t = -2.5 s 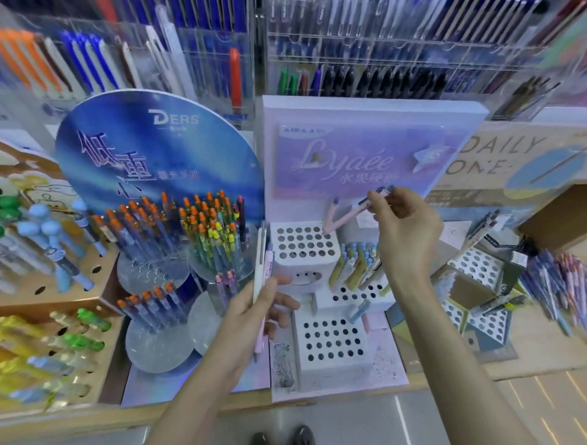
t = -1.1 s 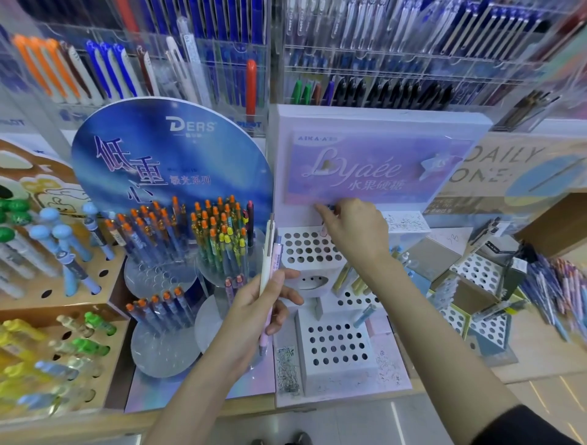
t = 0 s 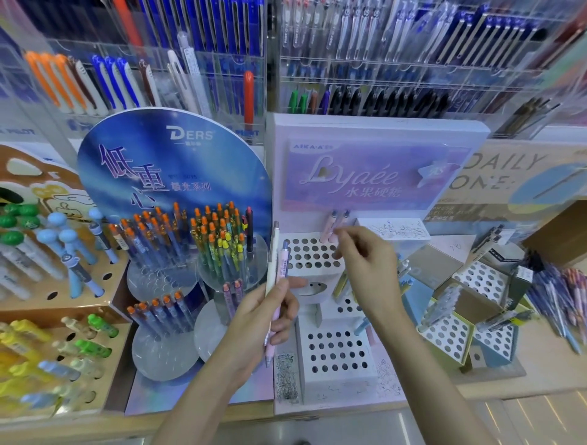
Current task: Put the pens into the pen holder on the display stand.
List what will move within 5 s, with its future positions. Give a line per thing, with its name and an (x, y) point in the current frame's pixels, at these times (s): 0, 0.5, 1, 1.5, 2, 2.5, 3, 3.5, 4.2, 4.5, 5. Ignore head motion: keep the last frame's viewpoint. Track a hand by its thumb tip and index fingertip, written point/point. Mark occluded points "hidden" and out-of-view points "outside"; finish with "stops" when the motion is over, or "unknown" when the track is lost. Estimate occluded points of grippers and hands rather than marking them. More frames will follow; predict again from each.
pink pen with blue-grey top: (277, 301) (301, 283) (333, 215) (330, 216) (320, 226) stops
white gel pen: (271, 268) (275, 278) (263, 269) (256, 266) (263, 267) (256, 267) (263, 272) (262, 271) (275, 271) (326, 278) (469, 310)
left hand: (286, 282)/(308, 284) (288, 285)/(309, 283) (275, 283)/(293, 284) (268, 284)/(286, 283) (265, 278)/(282, 277) (253, 277)/(268, 278) (260, 281)/(277, 280) (258, 282)/(277, 280) (270, 286)/(286, 285) (316, 293)/(333, 297) (453, 322)/(455, 328)
right hand: (339, 233)/(330, 233) (308, 254)/(316, 255) (349, 201)/(348, 194) (344, 205)/(341, 194) (320, 218)/(321, 202) (321, 216)/(327, 209) (321, 217)/(326, 216) (324, 221)/(326, 220) (337, 246)/(338, 238) (322, 273)/(321, 279) (475, 306)/(473, 297)

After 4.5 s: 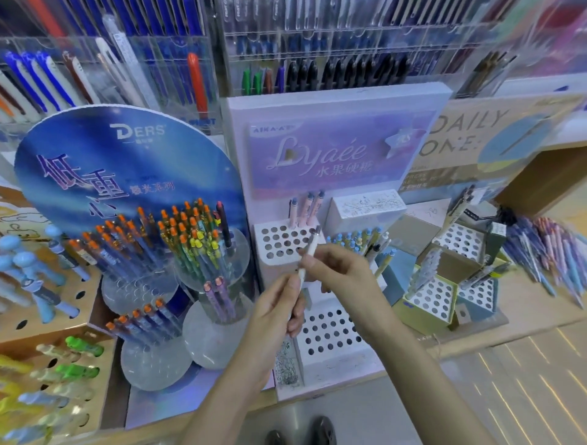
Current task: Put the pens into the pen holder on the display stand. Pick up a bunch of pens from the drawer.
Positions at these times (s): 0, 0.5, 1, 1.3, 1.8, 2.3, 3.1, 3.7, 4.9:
white gel pen: (305, 262) (449, 272) (481, 221) (483, 216) (448, 228) (450, 221) (450, 217) (451, 216) hidden
pile of assorted pens: (543, 250) (543, 250) (543, 250) (543, 250) (543, 250) (543, 250) (543, 250) (543, 250) (519, 256)
left hand: (298, 279)/(316, 280) (435, 285)/(438, 291) (434, 271)/(421, 258) (426, 275)/(416, 269) (425, 277)/(415, 273) (426, 277)/(418, 274) (453, 214)/(441, 218) (459, 216)/(445, 218) (493, 231)/(485, 227)
right hand: (301, 258)/(301, 264) (454, 267)/(452, 259) (490, 212)/(485, 205) (494, 207)/(488, 203) (449, 218)/(451, 218) (452, 219)/(451, 219) (465, 203)/(452, 200) (475, 207)/(462, 182) (580, 248)/(581, 242)

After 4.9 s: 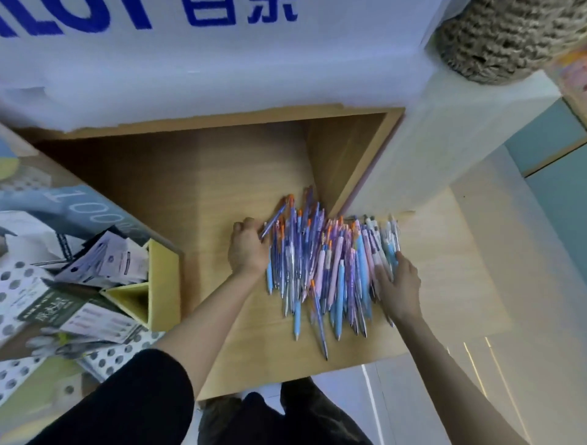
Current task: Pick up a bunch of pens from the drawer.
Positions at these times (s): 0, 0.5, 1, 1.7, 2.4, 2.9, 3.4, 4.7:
pile of assorted pens: (328, 261) (330, 262) (325, 261) (316, 265) (275, 272) (278, 270) (276, 268) (284, 269)
left hand: (264, 234)/(261, 225) (301, 277)/(267, 257) (315, 311)/(307, 322) (299, 257)/(273, 232) (256, 262)/(233, 243) (288, 328)/(276, 353) (234, 288)/(236, 289) (276, 251)/(254, 243)
right hand: (379, 267)/(394, 255) (346, 263)/(380, 243) (350, 264)/(378, 244) (335, 254)/(343, 239) (292, 257)/(303, 234) (349, 250)/(355, 232) (333, 256)/(349, 247) (326, 255)/(330, 249)

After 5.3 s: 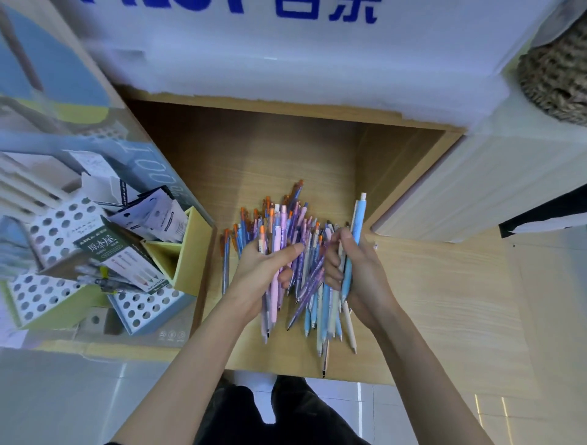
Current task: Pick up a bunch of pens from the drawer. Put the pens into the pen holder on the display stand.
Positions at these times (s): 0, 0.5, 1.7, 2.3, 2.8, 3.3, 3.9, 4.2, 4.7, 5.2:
white gel pen: (338, 284) (181, 278) outside (19, 178) outside hidden hidden hidden hidden hidden
light blue pen: (352, 250) (218, 230) outside (34, 148) outside outside outside outside outside outside
bunch of assorted pens: (272, 273) (153, 304) outside outside outside outside outside outside outside outside
left hand: (302, 248)/(287, 245) (200, 286)/(176, 274) outside outside outside outside outside outside outside outside
right hand: (340, 229)/(335, 243) (204, 211)/(176, 217) outside (28, 159)/(54, 174) outside outside outside outside outside outside

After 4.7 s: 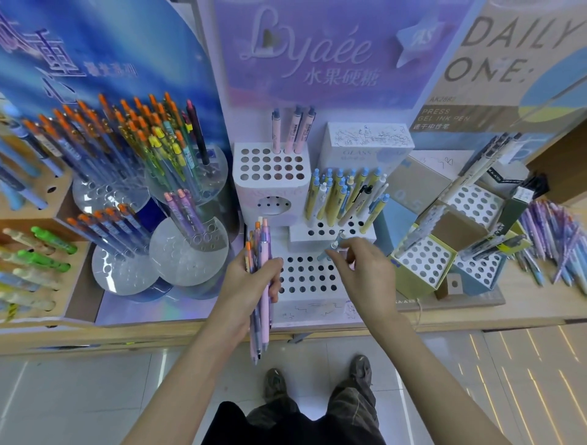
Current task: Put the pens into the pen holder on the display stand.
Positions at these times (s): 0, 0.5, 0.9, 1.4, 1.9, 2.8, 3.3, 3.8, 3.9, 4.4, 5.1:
bunch of assorted pens: (260, 288) (264, 290) (275, 296) (319, 291) (246, 301) (150, 329) (151, 324) (160, 312) (158, 309) (143, 302) (26, 324)
purple pen with pink cap: hidden hidden (289, 251) (336, 266) (301, 241) (199, 206) (205, 215) (201, 211) (201, 211) stops
blue pen with orange cap: hidden hidden hidden hidden hidden (148, 277) (149, 272) (159, 275) (158, 272) (156, 259) (122, 226)
left hand: (278, 263)/(271, 262) (285, 262)/(276, 262) (300, 263)/(303, 263) (347, 260)/(346, 248) (255, 262)/(257, 265) (165, 283)/(164, 287) (159, 285)/(168, 273) (153, 275)/(168, 261) (152, 269)/(168, 255) (159, 259)/(165, 253) (53, 279)/(38, 302)
right hand: (329, 250)/(342, 252) (332, 243)/(328, 232) (325, 238)/(322, 222) (337, 240)/(342, 247) (309, 209)/(306, 201) (194, 195)/(203, 193) (206, 205)/(216, 203) (194, 206)/(204, 199) (195, 206)/(205, 201) (143, 242)/(148, 241) (127, 219)/(132, 219)

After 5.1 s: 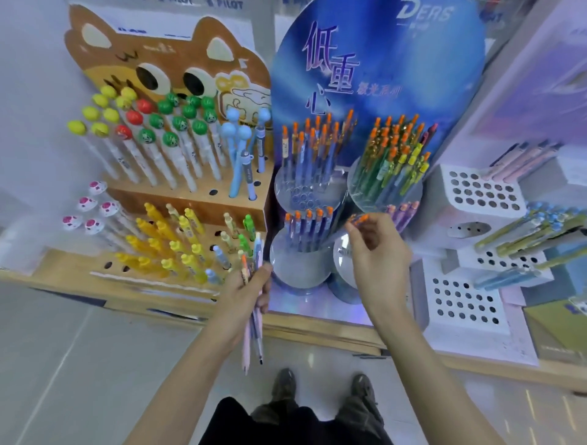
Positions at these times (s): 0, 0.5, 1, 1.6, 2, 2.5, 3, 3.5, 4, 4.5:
bunch of assorted pens: (253, 301) (242, 302) (245, 301) (257, 296) (314, 300) (408, 292) (424, 302) (431, 297) (425, 290) (431, 299)
blue pen with orange cap: (344, 229) (337, 234) (325, 235) (320, 236) hidden hidden hidden hidden hidden hidden
light blue pen: (259, 252) (250, 251) (258, 254) (276, 255) (342, 263) (513, 276) (512, 276) (508, 277) (492, 277) hidden
left hand: (269, 265)/(266, 284) (263, 263)/(259, 270) (258, 264)/(264, 265) (269, 257)/(279, 246) (335, 262)/(346, 257) (433, 254)/(438, 260) (445, 275)/(455, 268) (453, 265)/(457, 269) (450, 259)/(453, 263) (463, 271)/(471, 270)
right hand: (351, 224)/(354, 224) (343, 225)/(348, 224) (327, 227)/(333, 228) (322, 229)/(331, 222) (343, 244)/(351, 255) (538, 260)/(544, 248) (526, 265)/(524, 253) (513, 268)/(515, 259) (496, 272)/(508, 265) (490, 242)/(491, 243)

